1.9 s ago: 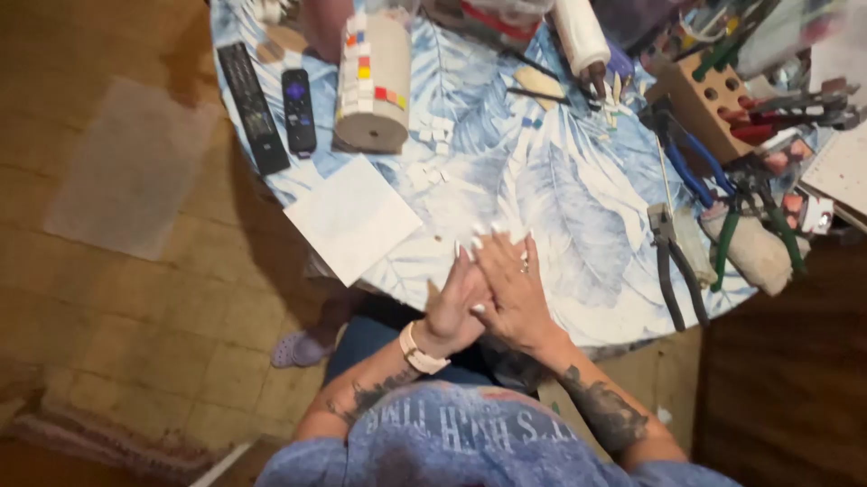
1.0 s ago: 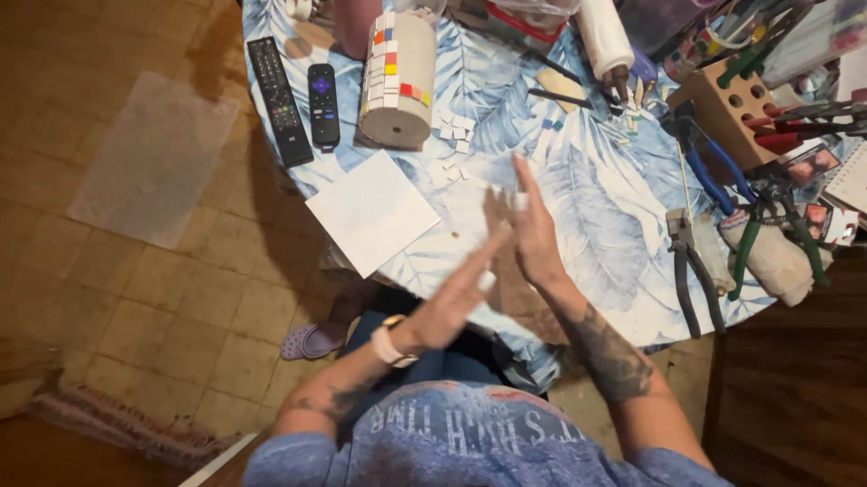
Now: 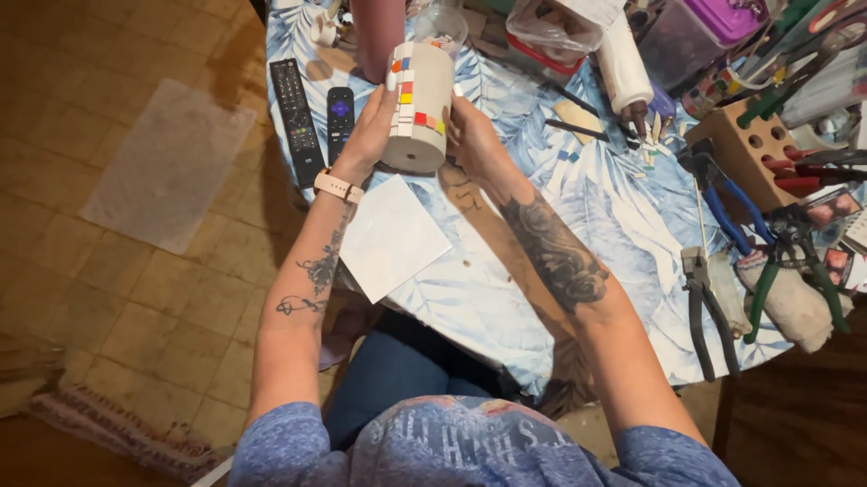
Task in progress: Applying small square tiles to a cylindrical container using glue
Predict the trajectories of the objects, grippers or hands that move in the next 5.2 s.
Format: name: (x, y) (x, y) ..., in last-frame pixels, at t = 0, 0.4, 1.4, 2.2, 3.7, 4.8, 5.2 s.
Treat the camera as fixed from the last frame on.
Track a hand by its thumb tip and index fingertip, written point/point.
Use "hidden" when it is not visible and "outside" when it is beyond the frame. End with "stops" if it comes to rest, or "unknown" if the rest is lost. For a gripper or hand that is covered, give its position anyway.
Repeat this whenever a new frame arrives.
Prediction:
cylindrical container with mosaic tiles: (419, 107) (437, 109) (540, 276) (539, 281) (514, 280) stops
white glue bottle with dark nozzle: (623, 68) (623, 68) (623, 68) (629, 44) (584, 149) (607, 158) (602, 152)
left hand: (392, 80)/(410, 81) (410, 101)/(393, 79) (559, 285)/(511, 230) (518, 310)/(501, 246) (527, 233)/(534, 187) (577, 206)/(579, 181) (566, 194)/(566, 195)
right hand: (449, 88)/(441, 109) (477, 101)/(459, 108) (584, 287)/(559, 256) (609, 77)/(654, 63) (596, 135)/(561, 134) (591, 127)/(561, 131) (583, 131)/(557, 135)

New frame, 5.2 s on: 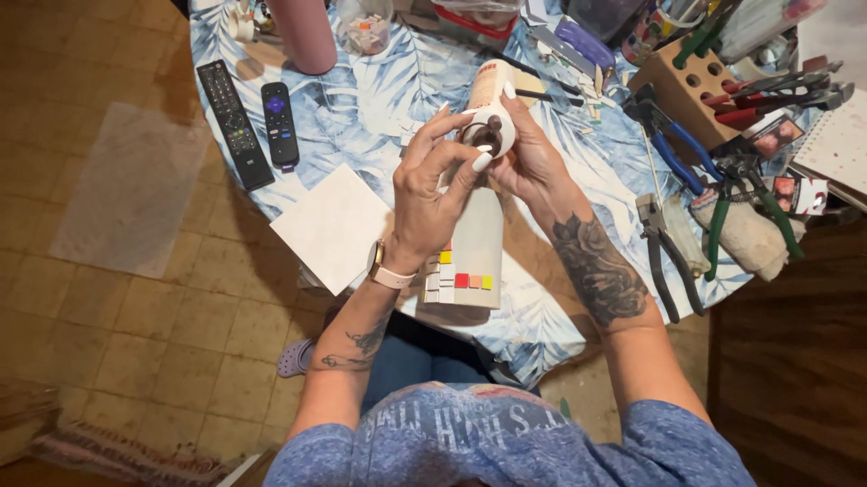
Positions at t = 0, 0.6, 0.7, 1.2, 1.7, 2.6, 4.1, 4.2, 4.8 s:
cylindrical container with mosaic tiles: (465, 252) (465, 252) (465, 252) (464, 248) (481, 251) stops
white glue bottle with dark nozzle: (490, 108) (529, 71) (533, 75) (544, 88) (583, 99) (586, 105) (577, 106) (576, 106) (593, 104)
left hand: (478, 157)/(480, 158) (400, 248)/(398, 200) (405, 255)/(404, 204) (434, 249)/(429, 192) (475, 248)/(457, 193) (460, 260)/(458, 200) stops
right hand: (503, 93)/(482, 101) (505, 116)/(499, 82) (494, 135)/(516, 76) (490, 156)/(532, 81) (528, 164)/(568, 85) (537, 177)/(541, 101) (516, 186)/(528, 120) (516, 188)/(529, 126) (526, 172)/(552, 103)

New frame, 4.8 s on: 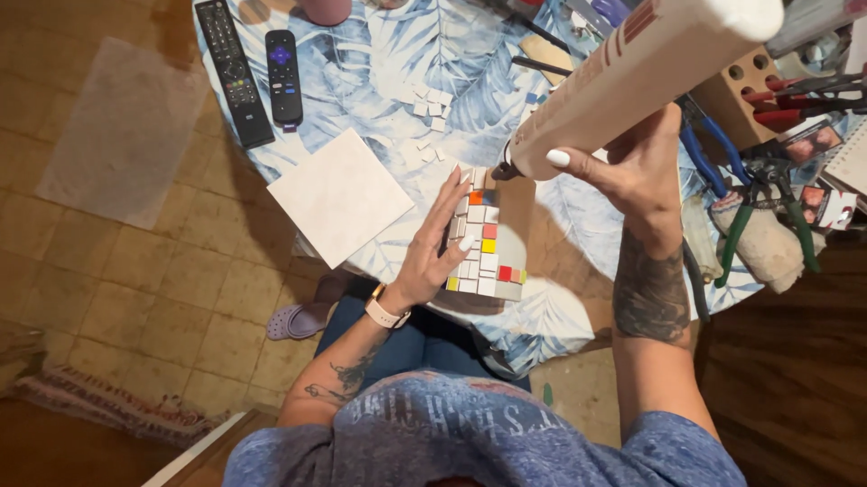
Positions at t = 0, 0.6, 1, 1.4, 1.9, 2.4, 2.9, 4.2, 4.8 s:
white glue bottle with dark nozzle: (637, 81) (633, 87) (630, 88) (626, 90) (622, 89) (627, 87) (619, 93) (608, 74) (562, 112)
right hand: (552, 152)/(591, 75) (553, 150)/(592, 80) (549, 151)/(582, 94) (549, 148)/(578, 96) (548, 148)/(577, 100) (548, 145)/(581, 94) (541, 153)/(573, 101) (575, 102)/(611, 44) (568, 140)/(578, 113)

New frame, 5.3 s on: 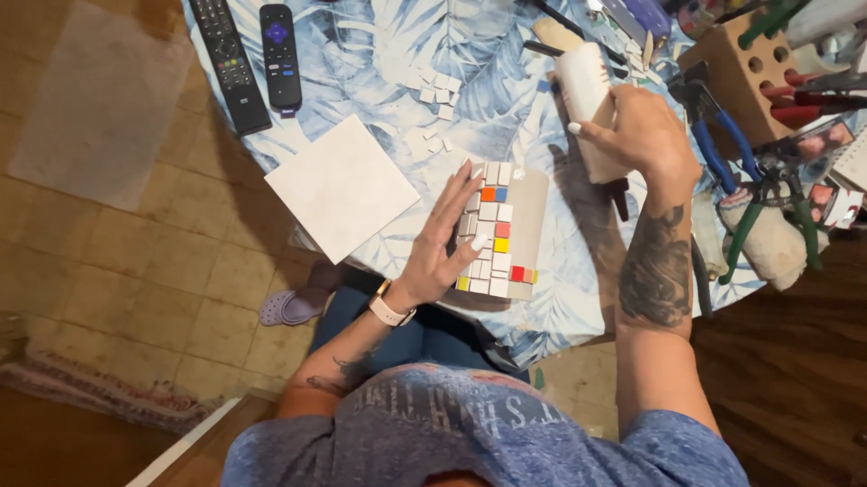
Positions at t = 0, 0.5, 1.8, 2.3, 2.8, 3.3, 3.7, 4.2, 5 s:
cylindrical container with mosaic tiles: (503, 231) (499, 224) (501, 229) (501, 230) (503, 231) (503, 232) (503, 234) (506, 256) (512, 296)
small white square tile: (412, 81) (422, 81) (522, 170) (521, 171) (525, 174) (525, 175) (525, 177) (539, 206) (562, 303)
left hand: (477, 243)/(478, 179) (477, 236)/(478, 172) (481, 243)/(482, 177) (484, 247)/(482, 177) (483, 246)/(483, 177) (482, 246)/(483, 178) (482, 250)/(482, 180) (483, 245)/(472, 183) (504, 297)/(512, 231)
right hand: (577, 128)/(611, 117) (433, 85)/(434, 71) (515, 179)/(527, 158) (515, 180)/(516, 161) (513, 182)/(518, 160) (515, 184)/(519, 163) (559, 158)/(531, 156) (558, 190)/(540, 201) (547, 298)/(550, 259)

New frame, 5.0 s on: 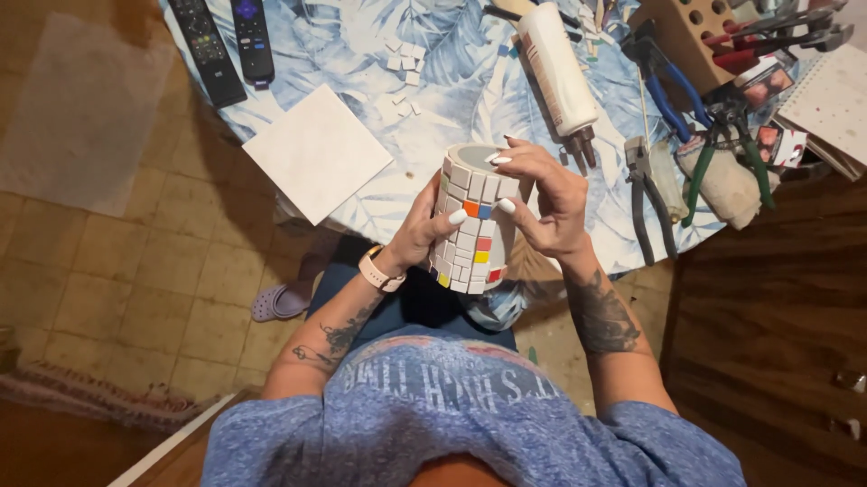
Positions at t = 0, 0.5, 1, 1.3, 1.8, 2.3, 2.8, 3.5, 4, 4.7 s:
right hand: (501, 202)/(502, 168) (509, 193)/(507, 171) (505, 192)/(507, 169) (507, 190)/(507, 169) (506, 188)/(504, 166) (505, 186)/(506, 167) (503, 183)/(504, 163) (516, 232)/(503, 179) (522, 206)/(521, 152) (505, 186)/(506, 162)

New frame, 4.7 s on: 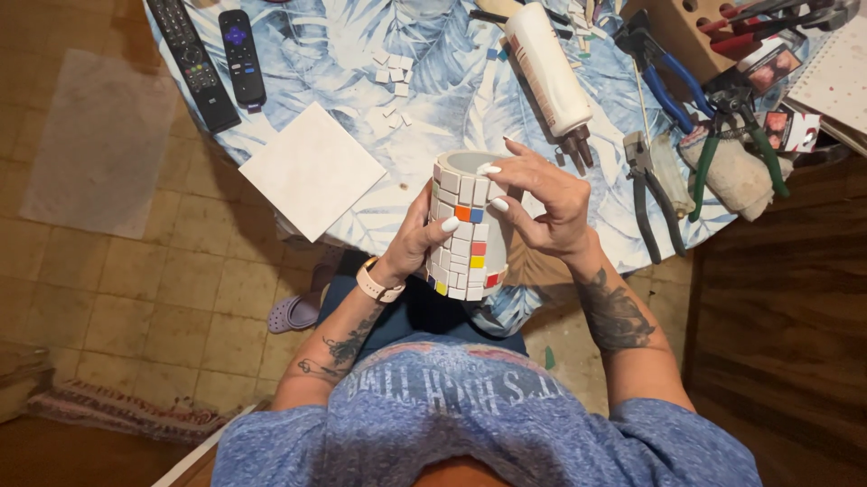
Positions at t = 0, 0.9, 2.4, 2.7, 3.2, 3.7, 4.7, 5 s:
cylindrical container with mosaic tiles: (469, 225) (470, 226) (474, 225) (473, 225) (475, 225) (475, 222) (467, 203) (462, 203)
white glue bottle with dark nozzle: (547, 70) (547, 70) (547, 70) (547, 70) (547, 70) (547, 70) (539, 68) (599, 42)
small white square tile: (497, 191) (497, 190) (500, 187) (501, 186) (500, 184) (497, 178) (486, 146) (482, 145)
left hand: (457, 220)/(463, 168) (456, 219)/(464, 171) (457, 215)/(463, 167) (456, 213)/(464, 166) (458, 216)/(466, 169) (456, 210)/(467, 167) (445, 184)/(449, 169) (440, 183)/(444, 167)
right hand: (492, 198)/(491, 175) (496, 200)/(491, 172) (497, 183)/(494, 128) (497, 181)/(498, 112) (521, 174)/(498, 125) (537, 164)/(499, 150) (539, 105)/(572, 92) (600, 69)/(589, 57)

